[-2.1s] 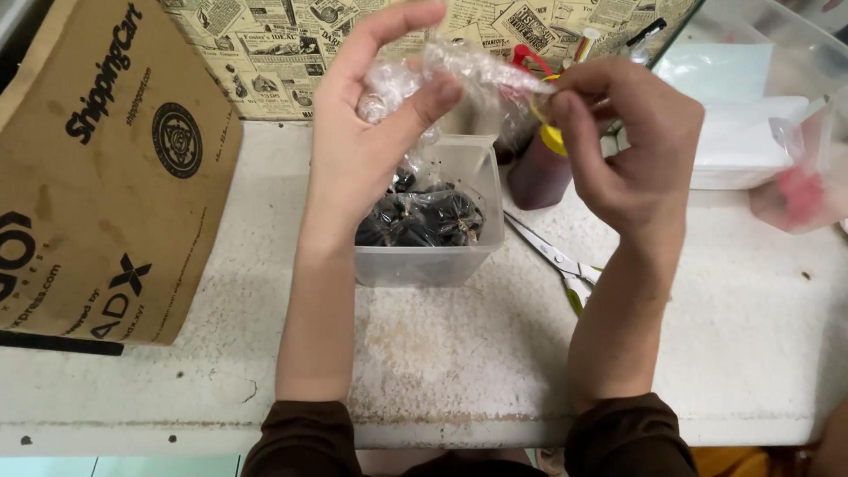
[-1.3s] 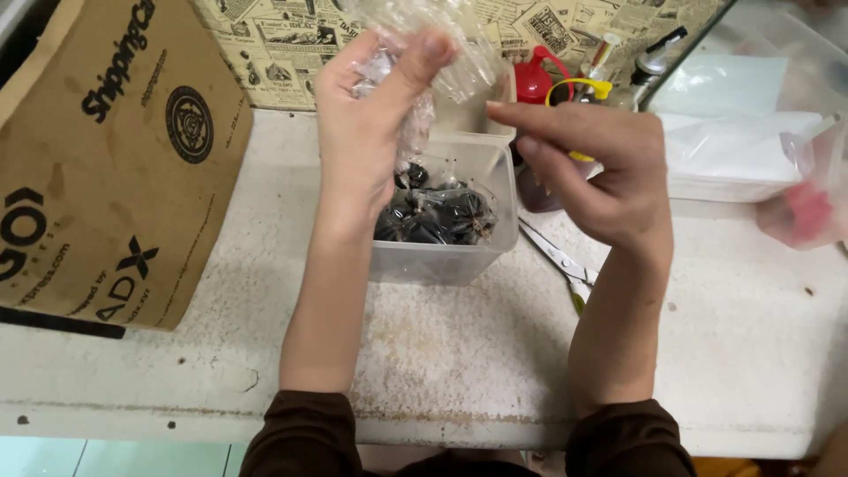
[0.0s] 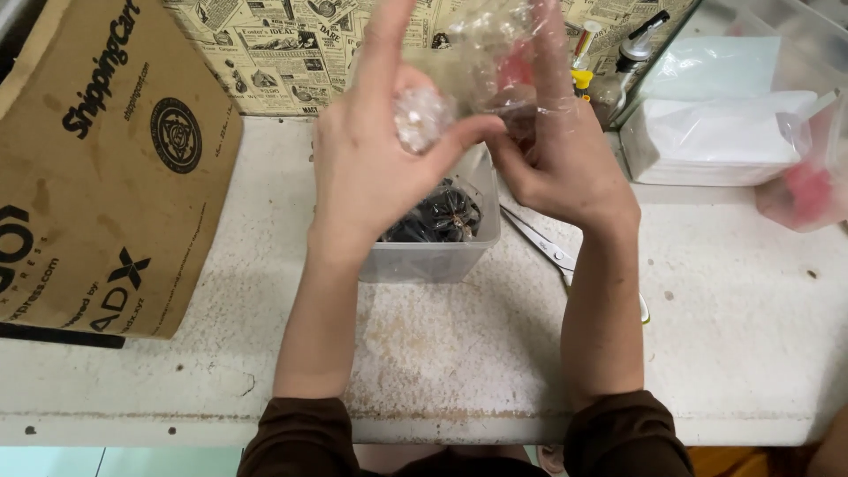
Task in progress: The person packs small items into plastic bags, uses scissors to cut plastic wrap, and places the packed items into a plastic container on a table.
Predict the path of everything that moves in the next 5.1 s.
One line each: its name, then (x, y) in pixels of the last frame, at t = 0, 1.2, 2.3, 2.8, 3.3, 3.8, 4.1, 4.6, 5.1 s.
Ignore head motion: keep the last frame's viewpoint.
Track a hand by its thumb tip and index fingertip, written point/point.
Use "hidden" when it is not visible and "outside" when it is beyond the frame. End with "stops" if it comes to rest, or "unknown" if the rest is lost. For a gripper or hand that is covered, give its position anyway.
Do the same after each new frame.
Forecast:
crumpled clear plastic wrap: (435, 106) (462, 178) (448, 253) (453, 243) (430, 272) (305, 239) (405, 229) (449, 274) (393, 252)
left hand: (504, 126)/outside (495, 204)/(498, 193) (465, 164)/(484, 152) (456, 190)/(466, 182) (419, 213)/(489, 178) (324, 139)/(436, 159) (404, 160)/(434, 156) (442, 221)/(486, 186) (408, 217)/(489, 210)
right hand: (493, 129)/(544, 8) (511, 169)/(484, 40) (484, 169)/(435, 110) (458, 92)/(431, 38) (451, 137)/(507, 36) (461, 259)/(459, 266) (437, 86)/(426, 37) (469, 91)/(446, 56) (580, 232)/(589, 234)

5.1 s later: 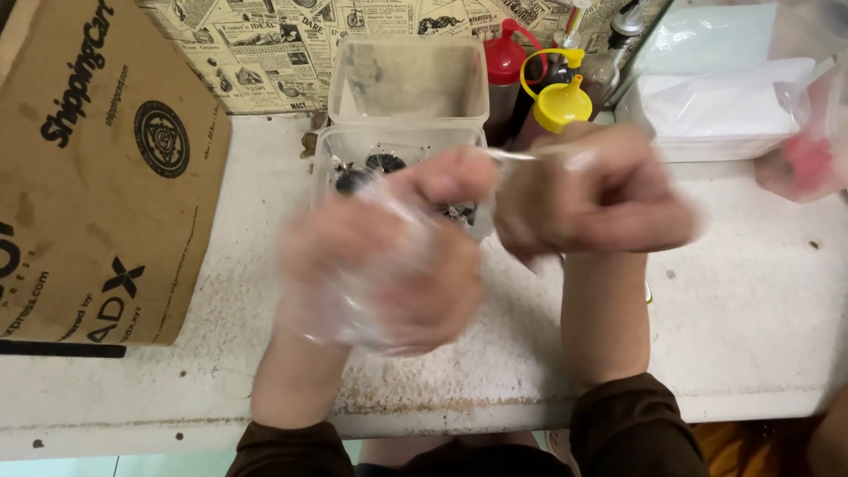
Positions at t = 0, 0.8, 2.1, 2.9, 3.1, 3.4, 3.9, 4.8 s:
crumpled clear plastic wrap: (378, 265) (428, 148) (456, 257) (458, 191) (438, 154) (436, 245) (424, 152) (306, 132)
left hand: (388, 231)/(476, 217) (433, 126)/(425, 76) (437, 264)/(507, 240) (492, 197)/(491, 77) (429, 131)/(457, 65) (491, 250)/(468, 234) (458, 150)/(456, 78) (347, 98)/(341, 144)
right hand: (576, 231)/(586, 232) (484, 143)/(429, 114) (477, 51)/(530, 35) (528, 130)/(524, 151) (554, 102)/(527, 97) (511, 37)/(539, 58) (518, 143)/(479, 154) (652, 141)/(674, 95)

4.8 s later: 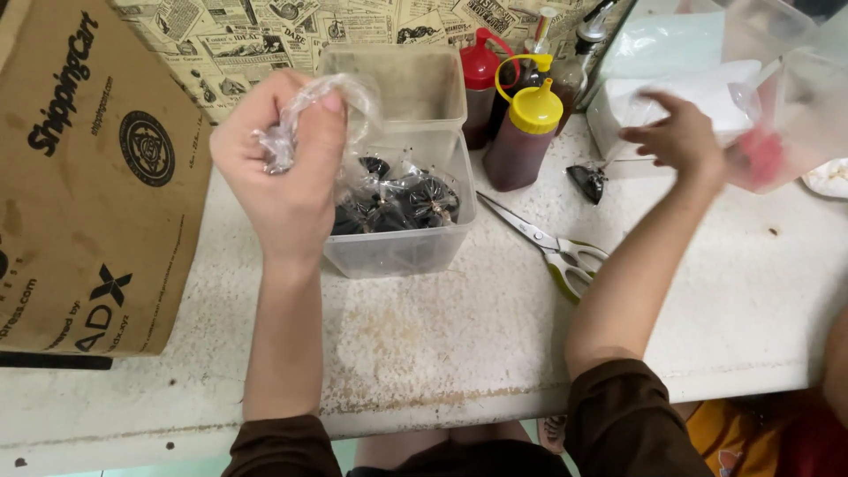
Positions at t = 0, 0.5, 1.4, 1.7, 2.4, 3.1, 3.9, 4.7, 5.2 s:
crumpled clear plastic wrap: (298, 126) (286, 137) (325, 138) (345, 126) (388, 146) (317, 124) (351, 130) (391, 157) (359, 149)
white and green scissors: (550, 244) (550, 244) (550, 244) (550, 244) (550, 244) (562, 258) (616, 217) (450, 188) (450, 186)
small bag of dark sauce: (587, 182) (517, 106) (394, 164) (401, 163) (362, 185) (325, 206) (280, 232) hidden hidden
left hand: (335, 93)/(332, 137) (250, 101)/(280, 126) (368, 129)/(365, 141) (372, 116)/(355, 60) (420, 137)/(427, 129) (363, 113)/(362, 119) (389, 127)/(376, 129) (389, 138)/(391, 147) (398, 134)/(386, 140)
right hand: (621, 137)/(639, 94) (623, 38)/(628, 38) (441, 95)/(436, 88) (442, 96)/(437, 89) (426, 128)/(423, 113) (582, 292)/(607, 295) (589, 278)/(596, 277) (465, 252)/(523, 208) (474, 238)/(524, 226)

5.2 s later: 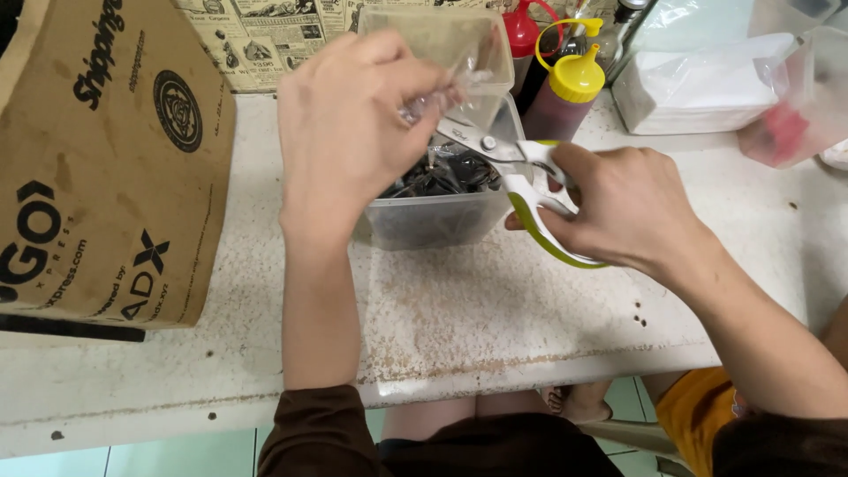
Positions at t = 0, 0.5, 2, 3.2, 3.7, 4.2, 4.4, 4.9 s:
crumpled clear plastic wrap: (424, 106) (413, 105) (588, 310) (570, 273) hidden hidden hidden (560, 206)
white and green scissors: (504, 150) (542, 119) (553, 147) (593, 132) (677, 125) (624, 136) (604, 143) (634, 138)
left hand: (466, 90)/(453, 96) (461, 69)/(431, 91) (615, 318)/(594, 310) (581, 282)/(577, 294) (575, 201)/(575, 219) (569, 215)/(574, 218) (560, 227)/(570, 196) (556, 222)/(563, 218)
right hand: (522, 205)/(572, 193) (521, 167)/(566, 156) (554, 178)/(531, 191) (580, 150)/(560, 175) (660, 172)/(618, 173) (601, 171)/(584, 176) (576, 175)/(562, 179) (620, 160)/(591, 171)

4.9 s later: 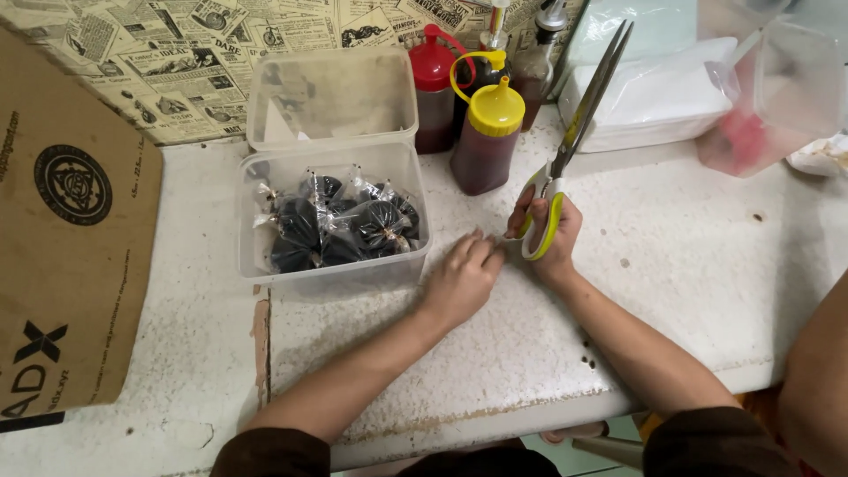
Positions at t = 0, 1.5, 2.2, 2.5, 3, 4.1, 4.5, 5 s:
crumpled clear plastic wrap: (496, 241) hidden (454, 268) (448, 265) hidden hidden hidden hidden
white and green scissors: (554, 172) (474, 199) (474, 208) (471, 210) (469, 215) (482, 204) (491, 207) (540, 178)
left hand: (492, 258)/(500, 253) (448, 211)/(454, 245) (436, 202)/(445, 244) (431, 204)/(436, 246) (425, 203)/(433, 244) (430, 209)/(431, 254) (431, 202)/(431, 248) (472, 214)/(473, 244)
right hand: (540, 197)/(519, 205) (443, 263)/(467, 224) (461, 299)/(468, 219) (451, 286)/(467, 224) (454, 266)/(465, 225) (455, 262)/(484, 219) (469, 288)/(479, 215) (492, 226)/(509, 201)

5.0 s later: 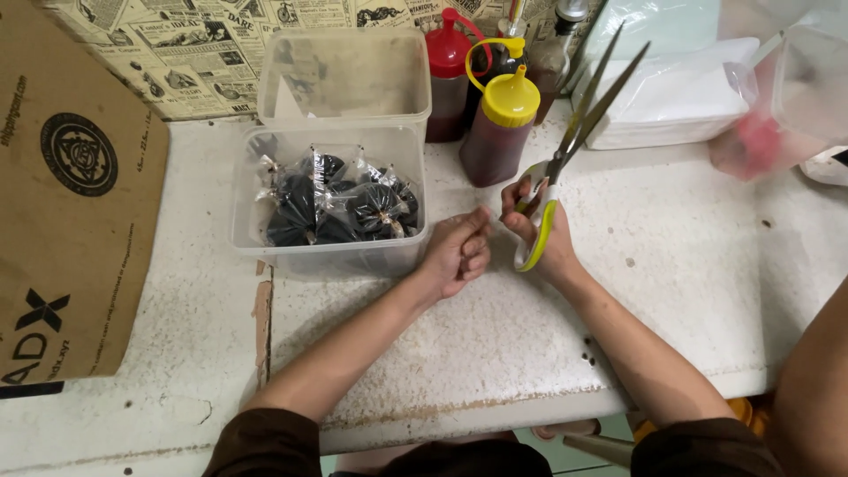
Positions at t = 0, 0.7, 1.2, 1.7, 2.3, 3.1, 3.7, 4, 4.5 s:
crumpled clear plastic wrap: hidden hidden hidden (458, 231) (454, 221) (481, 237) (495, 259) hidden hidden
white and green scissors: (554, 170) (545, 172) (525, 180) (543, 176) (550, 180) (574, 156) (552, 160) (539, 166) (523, 184)
left hand: (482, 204)/(482, 233) (488, 203)/(494, 223) (470, 188)/(463, 231) (486, 201)/(487, 198) (494, 210)/(484, 209) (516, 238)/(519, 233) (532, 251)/(520, 280) (535, 262)/(522, 286) (538, 330)/(513, 323)
right hand: (502, 216)/(521, 192) (492, 207)/(513, 193) (478, 227)/(504, 208) (496, 209)/(517, 196) (499, 212)/(523, 200) (534, 191)/(550, 179) (545, 175)/(516, 200) (531, 188)/(511, 213) (538, 208)/(488, 241)

